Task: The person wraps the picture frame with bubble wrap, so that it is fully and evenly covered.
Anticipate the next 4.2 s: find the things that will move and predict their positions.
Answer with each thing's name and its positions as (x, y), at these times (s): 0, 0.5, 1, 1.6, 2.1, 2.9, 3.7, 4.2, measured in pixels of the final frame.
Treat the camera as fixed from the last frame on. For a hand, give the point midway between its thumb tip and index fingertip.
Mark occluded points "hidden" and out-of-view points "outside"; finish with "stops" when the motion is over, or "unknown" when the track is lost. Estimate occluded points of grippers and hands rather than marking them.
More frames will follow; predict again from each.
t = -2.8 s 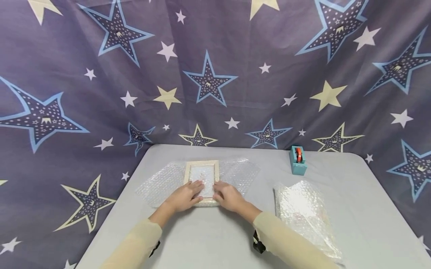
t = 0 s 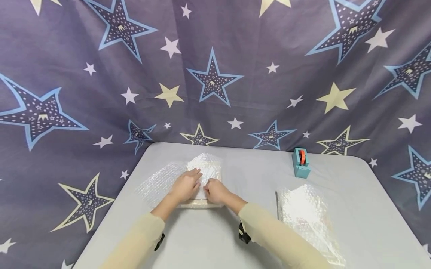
right hand: (202, 191) (206, 185) (215, 191) (210, 192) (207, 195) (205, 181) (202, 189) (202, 189)

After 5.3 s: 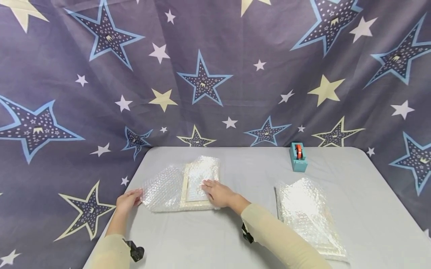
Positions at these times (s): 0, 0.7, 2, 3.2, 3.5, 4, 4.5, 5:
clear bubble wrap sheet: (187, 185) (191, 185) (200, 184) stops
left hand: (140, 190) (150, 179) (195, 180) (197, 178) (186, 182) (186, 190) (193, 176) (195, 176)
right hand: (200, 189) (201, 190) (201, 189) (207, 197) stops

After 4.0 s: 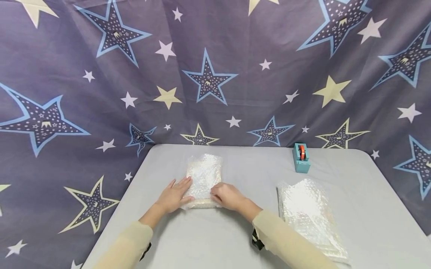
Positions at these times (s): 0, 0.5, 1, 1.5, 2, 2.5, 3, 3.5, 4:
left hand: (188, 188) (196, 174) (198, 174) (200, 181) (201, 184) stops
right hand: (209, 196) (207, 196) (208, 196) (207, 195) (208, 195) (232, 185) (288, 159) (301, 160) (297, 163)

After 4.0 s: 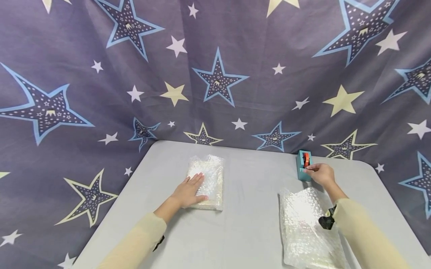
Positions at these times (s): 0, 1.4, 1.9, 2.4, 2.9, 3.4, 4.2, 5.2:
right hand: (301, 170) (302, 167) (308, 167) (310, 165) (308, 174) (307, 175) (309, 173) (308, 179)

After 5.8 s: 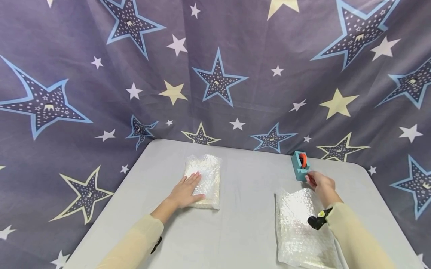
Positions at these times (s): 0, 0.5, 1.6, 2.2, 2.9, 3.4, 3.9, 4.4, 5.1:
right hand: (303, 175) (304, 177) (304, 179) (301, 178) (299, 180) (300, 181) (297, 182) (300, 179) (301, 179)

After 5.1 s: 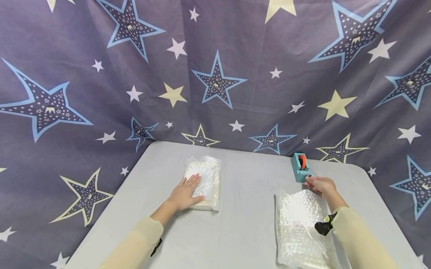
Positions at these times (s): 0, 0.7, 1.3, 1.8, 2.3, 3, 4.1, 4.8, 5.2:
strip of clear tape: (306, 176) (306, 177) (306, 178) (306, 187) (306, 180) (296, 175) (242, 174) (208, 176) (205, 179)
right hand: (301, 180) (301, 181) (302, 182) (303, 188) (300, 183) (291, 176) (238, 174) (205, 177) (203, 179)

